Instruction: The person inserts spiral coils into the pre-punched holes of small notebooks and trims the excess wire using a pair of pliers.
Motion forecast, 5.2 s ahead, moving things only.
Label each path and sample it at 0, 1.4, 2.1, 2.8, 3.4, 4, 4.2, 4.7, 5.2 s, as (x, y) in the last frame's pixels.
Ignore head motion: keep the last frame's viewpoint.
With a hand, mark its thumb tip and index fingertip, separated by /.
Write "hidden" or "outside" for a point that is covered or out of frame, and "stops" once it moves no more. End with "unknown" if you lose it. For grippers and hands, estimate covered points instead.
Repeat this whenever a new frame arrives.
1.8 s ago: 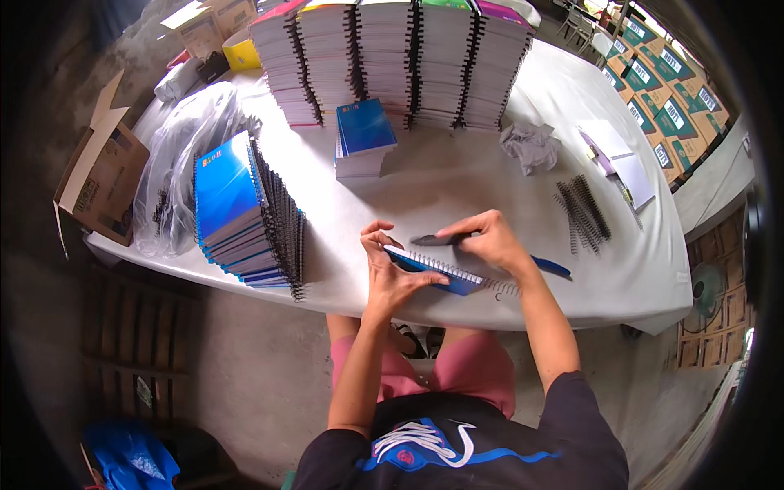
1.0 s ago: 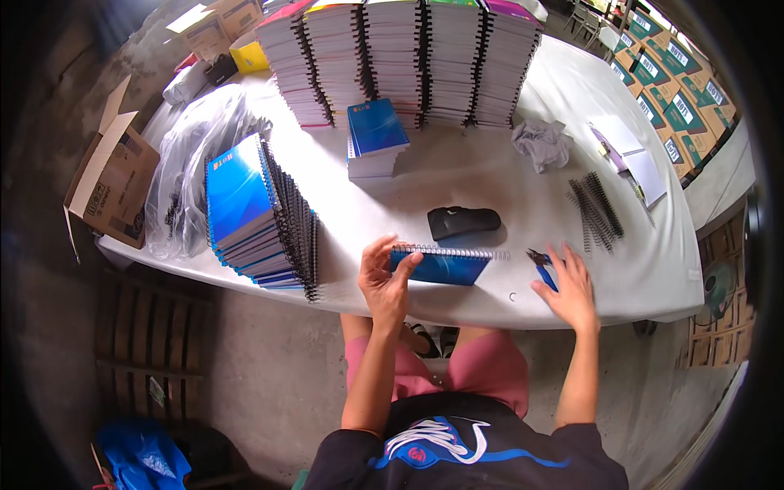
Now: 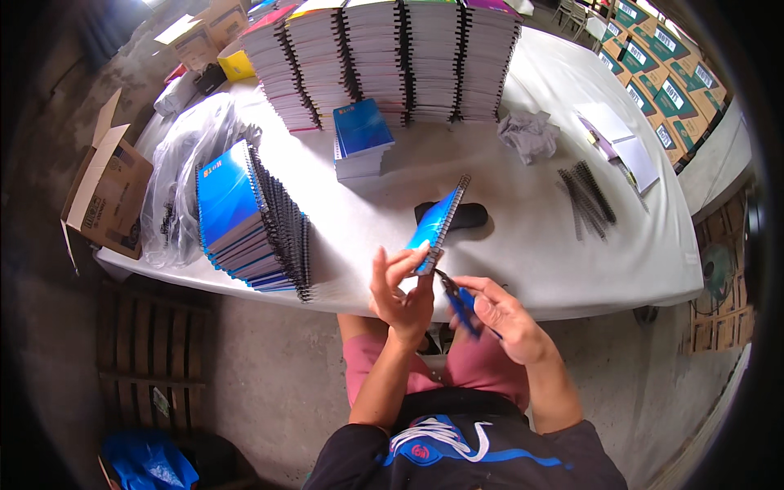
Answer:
blue-handled pliers: (459, 301) hidden (555, 258) stops
small blue notebook: (435, 229) (198, 193) (227, 192) stops
small blue notebook: (363, 126) (363, 126) (363, 126) (377, 115) (415, 252) (429, 260) (430, 259) (430, 255) (438, 257)
black spiral coil: (447, 223) (166, 210) (191, 208) (251, 179) stops
black spiral coil: hidden hidden hidden hidden hidden (557, 211) (491, 248) (492, 264) (503, 281)
left hand: (427, 257)/(364, 246) (243, 243)/(215, 229) (245, 226)/(213, 214) (246, 336)/(180, 326) (455, 263)/(434, 231) (460, 262)/(429, 246) (464, 260)/(431, 243) (470, 263)/(433, 241) (467, 269)/(431, 244)
right hand: (478, 301)/(459, 284) (205, 122)/(196, 121) (218, 137)/(247, 108) (393, 128)/(407, 126) (481, 237)/(481, 200) (544, 215)/(536, 197) (488, 250)/(481, 237) (486, 255)/(477, 252) (478, 226)/(468, 208)

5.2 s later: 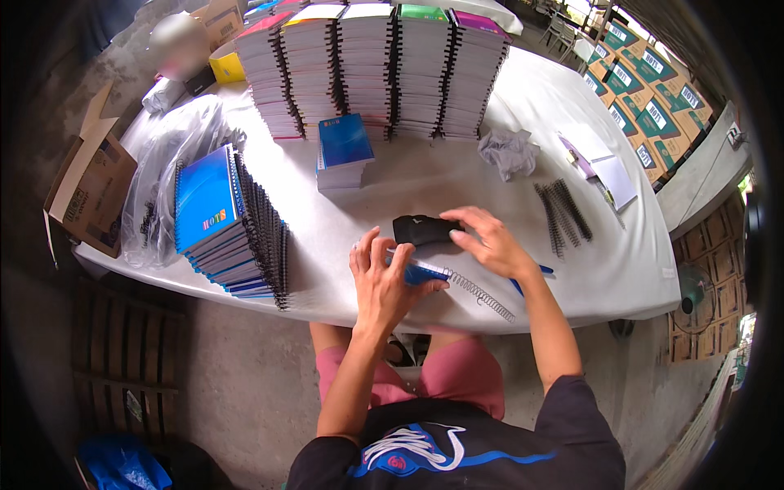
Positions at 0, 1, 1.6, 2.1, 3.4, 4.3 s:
black rubber pad: (425, 229) (469, 232) (428, 242) (421, 237) (458, 216) (458, 216)
blue-handled pliers: (533, 274) (533, 274) (533, 274) (533, 274) (481, 271) (514, 277)
small blue notebook: (414, 269) (415, 270) (425, 275) (426, 275) (401, 244) (262, 125)
black spiral coil: (478, 294) (465, 272) (442, 271) (431, 260) (402, 226) (252, 125)
left hand: (442, 282)/(407, 256) (438, 276)/(398, 252) (438, 280)/(377, 245) (424, 266)/(377, 246) (381, 252)/(322, 239) (211, 233)/(170, 221)
right hand: (453, 240)/(444, 222) (451, 255)/(442, 245) (444, 254)/(428, 242) (453, 240)/(433, 220) (477, 284)/(482, 257) (238, 95)/(229, 95)

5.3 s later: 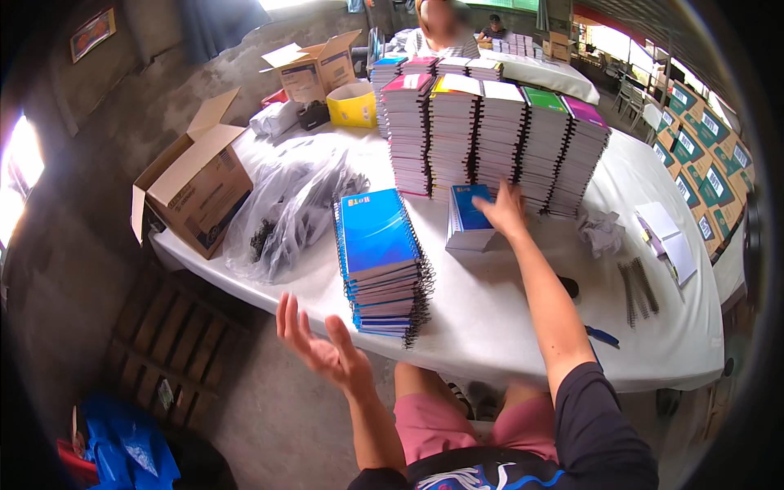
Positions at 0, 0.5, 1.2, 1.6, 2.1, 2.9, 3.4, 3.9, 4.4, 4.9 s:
black rubber pad: (568, 287) (568, 287) (568, 287) (568, 287) (568, 287) (551, 282) (567, 324) (568, 331) (558, 314) (533, 313)
small blue notebook: (473, 207) (501, 272) (514, 321) (510, 327) (514, 330) (521, 330) (520, 335) (515, 333) (521, 335) (525, 333)
black spiral coil: hidden hidden (628, 272) (603, 296) (569, 324) (570, 328) (577, 339) (558, 342) (550, 328) (540, 332)
left hand: (340, 312)/(296, 295) (531, 348)/(527, 317) (539, 324)/(515, 311) (538, 329)/(520, 319) (543, 332)/(523, 324) (537, 336)/(510, 318) (539, 341)/(507, 327) (534, 341)/(506, 318) (528, 338)/(482, 303) (529, 340)/(488, 303)
right hand: (472, 200)/(492, 173) (520, 281)/(521, 266) (632, 279)/(630, 266) (592, 299)/(589, 287) (565, 328)/(560, 318) (564, 289)/(555, 271) (562, 334)/(551, 321) (561, 333)/(541, 321) (557, 315)/(540, 303) (551, 323)/(530, 314)

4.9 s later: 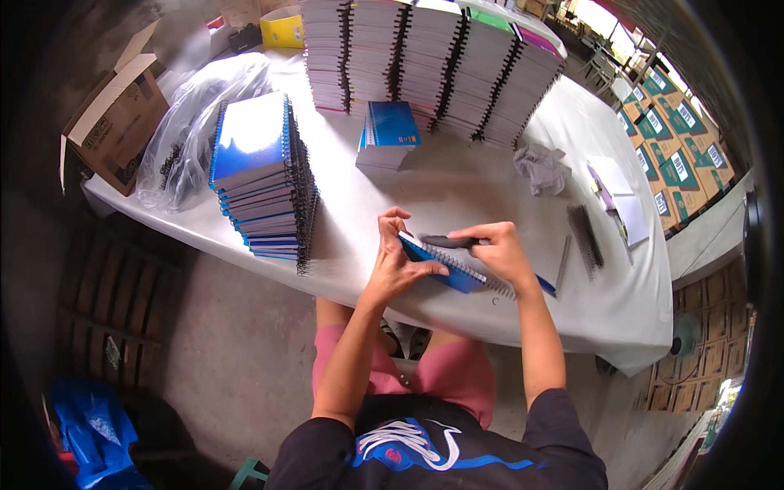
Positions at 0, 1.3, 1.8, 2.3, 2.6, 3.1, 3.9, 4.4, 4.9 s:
black rubber pad: (450, 241) (435, 205) stops
blue-handled pliers: (544, 284) (465, 270) (444, 302) (516, 273) (536, 280) stops
small blue notebook: (442, 265) (425, 223) (423, 224) (436, 243) (427, 232) (254, 130) stops
small blue notebook: (393, 124) (393, 124) (393, 124) (393, 124) (393, 124) (393, 124) (390, 124) (418, 104) (417, 259)
black spiral coil: (458, 265) (432, 216) (439, 217) (442, 219) (415, 199) (221, 142) (214, 138) stops
left hand: (448, 273)/(400, 228) (416, 249)/(400, 248) (422, 261)/(410, 257) (381, 236)/(370, 223) (345, 267)/(312, 238) (242, 176)/(210, 156) (249, 169)/(227, 156) (407, 210)/(348, 164) (416, 257)/(420, 241)
right hand: (473, 257)/(448, 243) (456, 295)/(456, 262) (453, 297)/(432, 283) (484, 272)/(489, 248) (477, 220)/(486, 183) (279, 92)/(284, 74) (392, 142)/(422, 118) (413, 137)/(433, 124) (558, 246)/(571, 231)

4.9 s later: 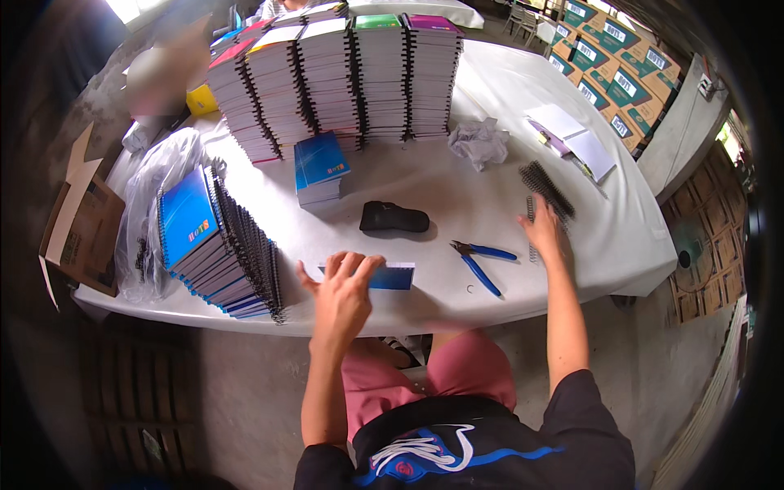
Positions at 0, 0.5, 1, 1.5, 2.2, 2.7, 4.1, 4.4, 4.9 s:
black rubber pad: (393, 218) (393, 218) (393, 218) (393, 218) (438, 262) (460, 259) (417, 213) (400, 222) (400, 222)
blue-handled pliers: (480, 260) (480, 260) (480, 260) (480, 260) (480, 260) (480, 260) (480, 260) (475, 250) (409, 283)
small blue notebook: (377, 277) (385, 276) (385, 269) (393, 274) (395, 285) (391, 283) (403, 274) (400, 261) (391, 240)
black spiral coil: (532, 229) (440, 257) (436, 267) (437, 269) (443, 274) (449, 278) (409, 261) (405, 243) (397, 239)
left hand: (376, 276)/(375, 259) (416, 270)/(380, 264) (419, 268)/(382, 259) (419, 279)/(376, 259) (419, 286)/(383, 277) (413, 285)/(376, 277) (384, 264)/(352, 254) (379, 261)/(316, 242) (378, 270)/(330, 270)
right hand: (521, 211)/(529, 192) (433, 264)/(422, 249) (430, 261)/(411, 258) (432, 268)/(425, 264) (437, 262)/(427, 255) (438, 266)/(424, 261) (440, 226)/(430, 197) (477, 266)/(483, 238) (412, 306)/(402, 272)

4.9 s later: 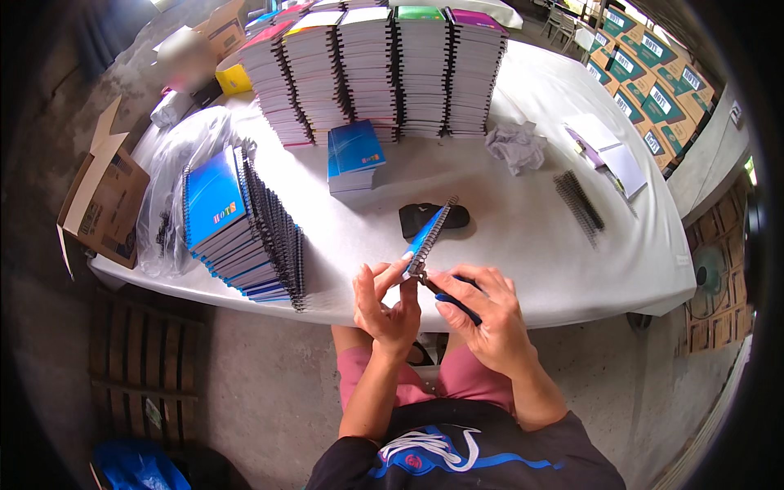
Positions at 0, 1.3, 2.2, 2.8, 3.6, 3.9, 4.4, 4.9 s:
blue-handled pliers: (448, 292) (537, 258) stops
small blue notebook: (425, 238) (313, 134) (212, 198) stops
small blue notebook: (354, 148) (354, 148) (354, 146) (380, 234) (396, 278) (402, 276) (405, 275) (415, 273)
black spiral coil: (432, 238) (298, 143) (180, 220) hidden hidden hidden hidden hidden
black spiral coil: hidden hidden hidden hidden (564, 193) (564, 190) (458, 268) (465, 268)
left hand: (409, 267)/(360, 263) (202, 261)/(167, 248) (211, 255)/(172, 242) (375, 248)/(357, 225) (430, 275)/(399, 267) (439, 278)/(408, 267) (439, 276)/(412, 269) (447, 277)/(414, 260)
right hand: (441, 308)/(434, 272) (313, 68)/(297, 53) (355, 127)/(379, 96) (409, 267)/(418, 244) (565, 202)/(567, 193) (557, 194)/(548, 171) (450, 268)/(437, 260) (454, 272)/(453, 245)

